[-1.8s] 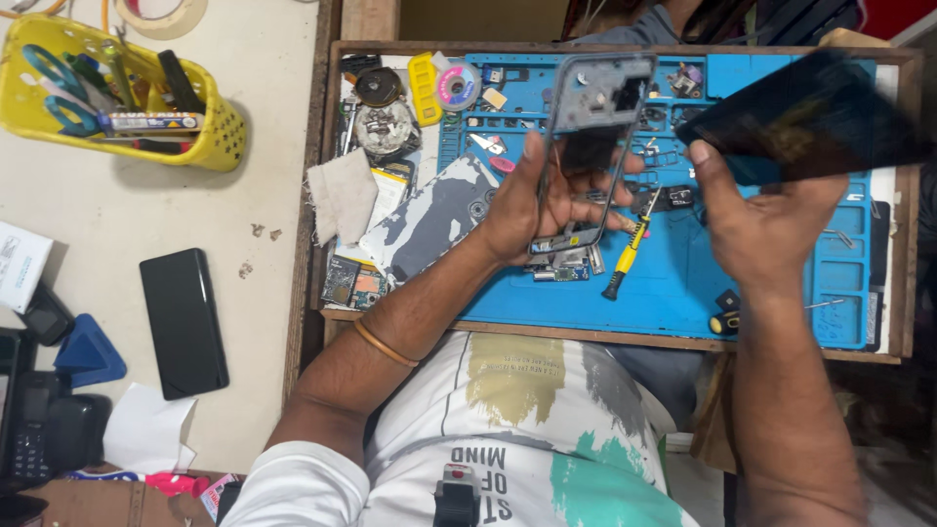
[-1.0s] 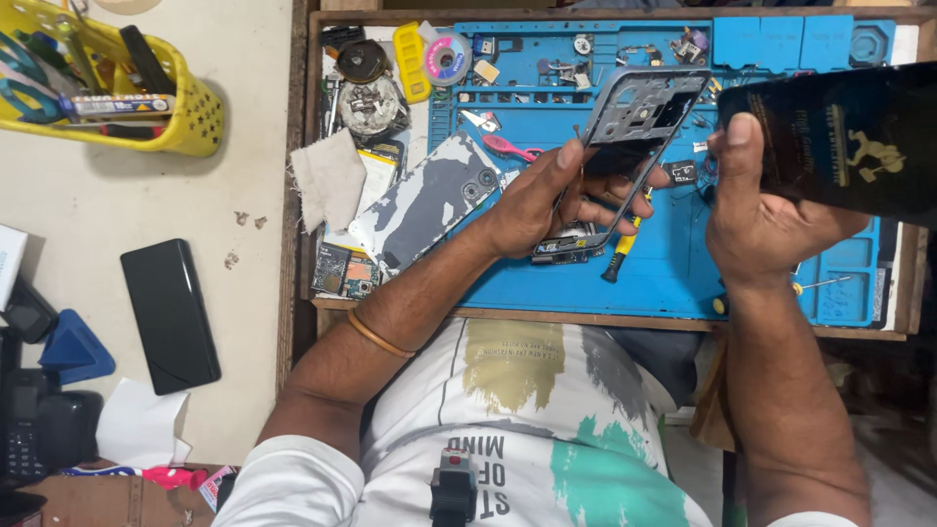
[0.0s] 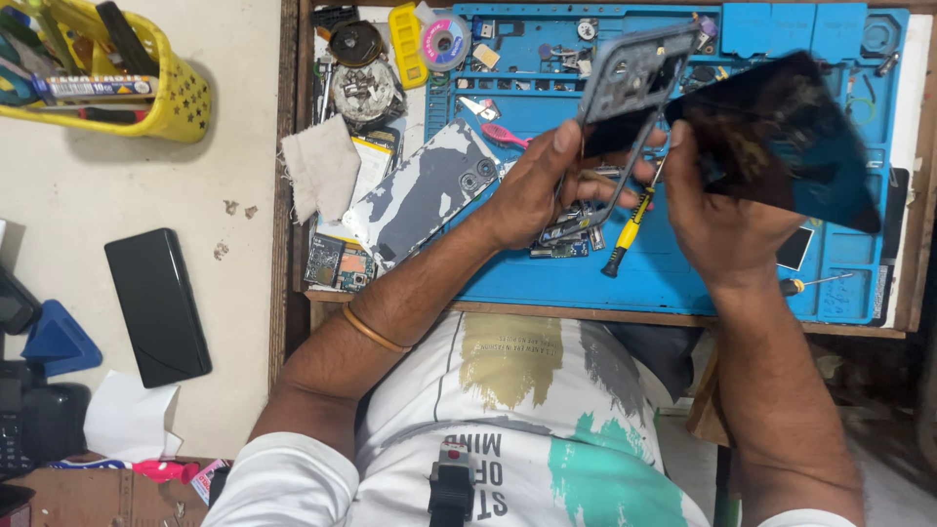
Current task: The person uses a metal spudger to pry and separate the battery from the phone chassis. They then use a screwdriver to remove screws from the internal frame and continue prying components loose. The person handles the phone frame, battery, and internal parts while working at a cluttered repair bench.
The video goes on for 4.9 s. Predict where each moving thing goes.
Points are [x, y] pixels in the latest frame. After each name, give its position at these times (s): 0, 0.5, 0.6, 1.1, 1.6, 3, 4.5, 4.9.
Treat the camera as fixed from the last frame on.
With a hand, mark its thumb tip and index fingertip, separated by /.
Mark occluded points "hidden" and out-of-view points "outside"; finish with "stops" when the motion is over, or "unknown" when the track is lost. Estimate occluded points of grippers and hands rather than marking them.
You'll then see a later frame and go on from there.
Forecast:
grey phone mid-frame: [615, 139] [531, 87] [533, 95] [557, 102] [557, 109] [561, 105] [653, 136] [530, 69]
black HD+ screen protector card: [776, 142] [644, 127] [637, 144] [594, 229] [634, 232] [633, 157] outside [862, 29]
left hand: [565, 129]/[642, 119] [465, 67]/[564, 53] [467, 66]/[568, 56] [494, 71]/[587, 69] [501, 75]/[591, 71] [492, 82]/[592, 73] [616, 153]/[667, 101] [466, 37]/[574, 27]
right hand: [677, 126]/[692, 118] [591, 178]/[597, 161] [594, 189]/[601, 156] [577, 223]/[575, 204] [585, 213]/[593, 200] [558, 208]/[584, 158] [724, 120]/[748, 113] [652, 125]/[656, 103]

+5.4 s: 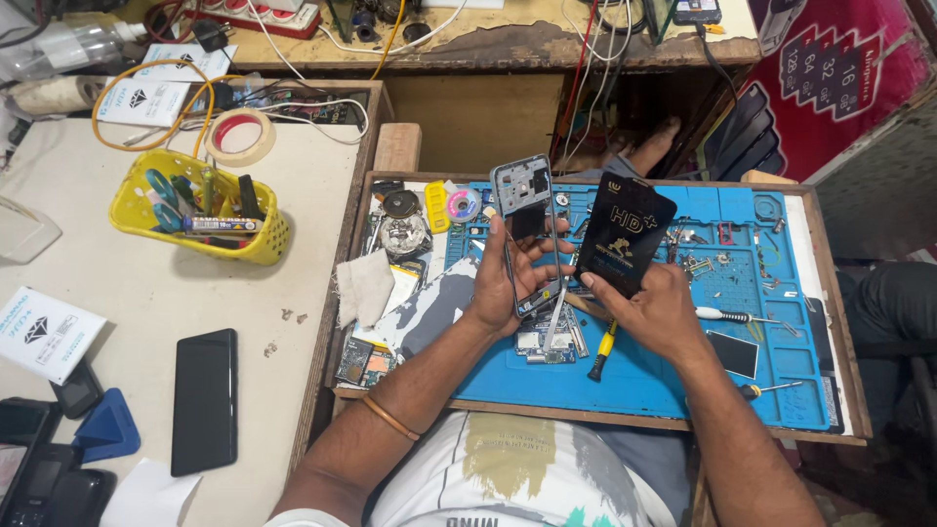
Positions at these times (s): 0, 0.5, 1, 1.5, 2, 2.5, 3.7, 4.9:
grey phone mid-frame: [530, 237] [545, 239] [545, 248] [548, 249] [547, 250] [581, 217] [551, 242] [501, 245]
black HD+ screen protector card: [624, 236] [619, 231] [583, 237] [617, 262] [601, 270] stops
left hand: [492, 222]/[551, 214] [525, 240]/[562, 220] [550, 252]/[544, 211] [561, 262]/[545, 211] [565, 262]/[541, 209] [543, 250]/[564, 246] [511, 235]/[580, 238] [448, 238]/[522, 231]
right hand: [577, 274]/[582, 267] [588, 262]/[593, 254] [594, 270]/[622, 188] [641, 295]/[654, 242] [555, 325]/[568, 290] [601, 282]/[596, 260] [553, 322]/[567, 299] [559, 465]/[532, 449]

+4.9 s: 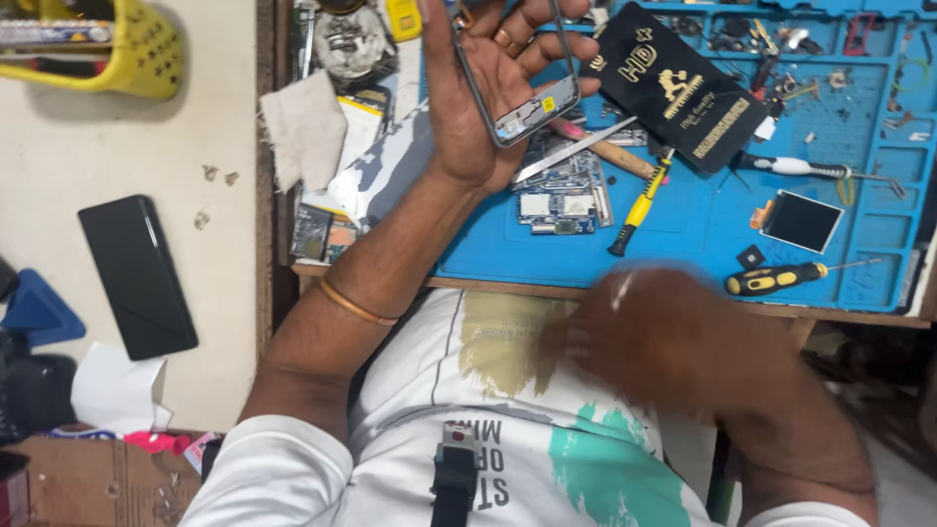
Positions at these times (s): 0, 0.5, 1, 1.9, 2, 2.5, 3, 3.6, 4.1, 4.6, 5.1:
grey phone mid-frame: [512, 29] [500, 27] [552, 38] [614, 74] [615, 78] [585, 35] [538, 18] [611, 30] [637, 90] [668, 118] [665, 93]
metal tweezers: [574, 149] [568, 156] [617, 157] [751, 160] [746, 159] [692, 166] [670, 172] [619, 204] [635, 210] [736, 176] [756, 171]
pink toothbrush with tan handle: [600, 146] [577, 134] [632, 104] [534, 134] stops
left hand: [419, 17]/outside [416, 16]/outside [467, 11]/[610, 13] [539, 71]/[642, 94] [542, 75]/[642, 91] [519, 31]/[618, 34] [465, 8]/[576, 5] [525, 21]/[636, 50] [577, 59]/[657, 118] [618, 84]/[679, 130] [601, 49]/[682, 111]
right hand: [578, 355]/[545, 337] [592, 157]/[602, 137] [663, 126]/[691, 133] [716, 122]/[721, 100] [717, 121]/[716, 103] [644, 126]/[642, 120] [615, 143]/[617, 137] [566, 192]/[565, 178] [572, 189]/[568, 170] [687, 128]/[685, 108] [708, 135]/[717, 119]

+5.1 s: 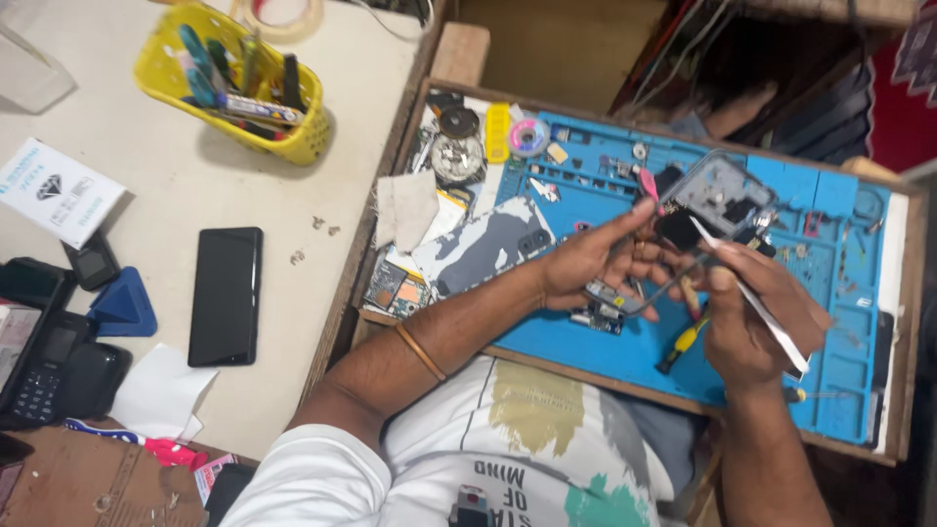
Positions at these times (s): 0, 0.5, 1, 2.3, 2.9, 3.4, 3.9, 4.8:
grey phone mid-frame: [681, 234] [682, 230] [682, 235] [688, 257] [686, 260] [686, 250] [688, 249] [680, 236]
metal tweezers: [748, 296] [698, 296] [706, 296] [793, 285] [798, 288] [802, 281] [807, 278] [817, 266]
left hand: [639, 198]/[692, 250] [635, 195]/[689, 247] [645, 199]/[694, 247] [660, 223]/[696, 267] [664, 225]/[704, 262] [661, 237]/[690, 240] [656, 235]/[689, 232] [644, 220]/[682, 219]
right hand: [715, 261]/[721, 253] [661, 258]/[670, 246] [674, 260]/[677, 250] [766, 234]/[771, 219] [771, 237]/[778, 218] [778, 224]/[780, 207] [780, 223]/[788, 204] [794, 208]/[789, 201]

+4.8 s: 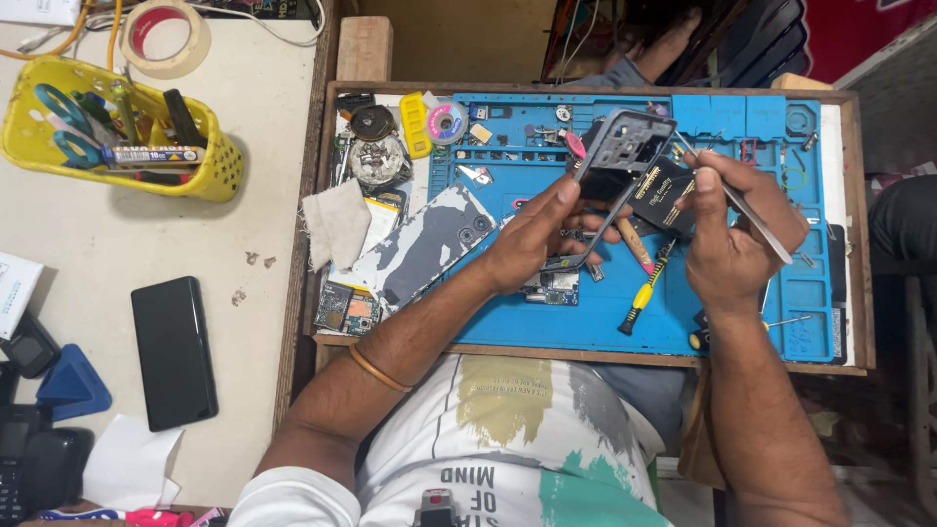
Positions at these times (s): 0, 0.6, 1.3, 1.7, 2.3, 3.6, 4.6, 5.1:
grey phone mid-frame: [608, 190] [560, 146] [581, 163] [601, 180] [628, 222] [616, 209] [549, 157] [568, 169]
metal tweezers: [732, 198] [635, 233] [580, 261] [605, 261] [713, 223] [728, 212] [621, 270] [610, 275]
left hand: [565, 183]/[610, 171] [517, 140]/[580, 140] [535, 151]/[592, 152] [556, 156]/[618, 197] [594, 205]/[634, 200] [577, 187]/[635, 203] [508, 155]/[567, 147] [525, 159]/[582, 157]
right hand: [696, 142]/[693, 135] [594, 211]/[590, 194] [536, 263]/[525, 244] [547, 247]/[540, 228] [669, 197]/[664, 186] [703, 182]/[700, 169] [593, 257]/[590, 245] [579, 267]/[579, 253]

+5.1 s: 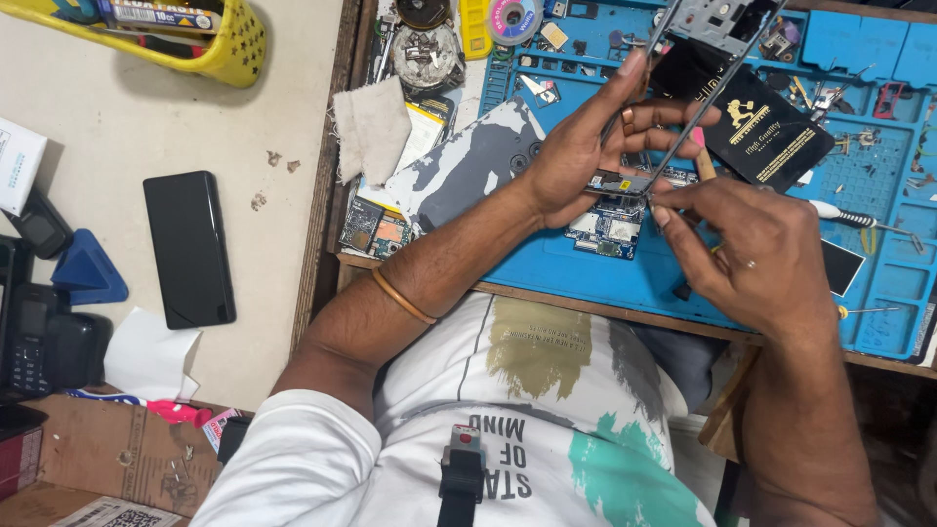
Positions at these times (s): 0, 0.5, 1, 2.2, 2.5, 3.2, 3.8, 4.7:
grey phone mid-frame: [674, 88] [687, 96] [700, 95] [664, 40] [669, 40] [664, 41] [645, 52] [715, 113]
metal tweezers: [697, 227] [678, 236] [676, 209] [700, 215] [683, 224] [745, 214] [746, 218] [832, 174]
left hand: [624, 67]/[690, 75] [639, 73]/[693, 86] [652, 75]/[712, 99] [599, 32]/[687, 38] [602, 36]/[690, 38] [600, 43]/[679, 44] [585, 48]/[679, 49] [661, 90]/[728, 126]
right hand: [661, 213]/[663, 196] [643, 225]/[655, 209] [632, 210]/[625, 186] [659, 196]/[663, 178] [643, 210]/[640, 192] [692, 193]/[694, 176] [689, 184]/[694, 168] [816, 137]/[816, 127]

